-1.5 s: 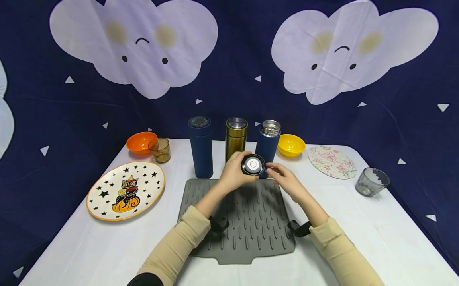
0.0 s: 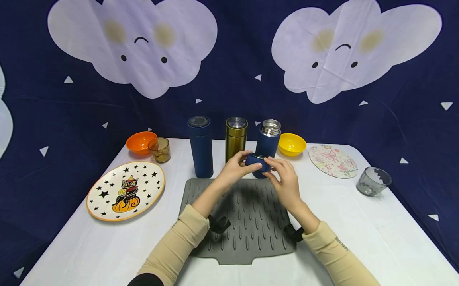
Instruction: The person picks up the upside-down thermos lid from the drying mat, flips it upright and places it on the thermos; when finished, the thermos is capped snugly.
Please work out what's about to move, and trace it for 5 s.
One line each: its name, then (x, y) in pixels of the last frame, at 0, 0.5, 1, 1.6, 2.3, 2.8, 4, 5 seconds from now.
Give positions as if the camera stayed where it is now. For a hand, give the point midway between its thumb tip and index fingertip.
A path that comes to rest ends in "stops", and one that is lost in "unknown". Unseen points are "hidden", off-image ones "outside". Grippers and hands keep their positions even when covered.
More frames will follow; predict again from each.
blue thermos lid with steel top: (257, 163) (258, 160) (267, 128) (273, 121) stops
left hand: (256, 158) (260, 159) (269, 127) (273, 117) stops
right hand: (265, 166) (265, 169) (279, 145) (272, 141) stops

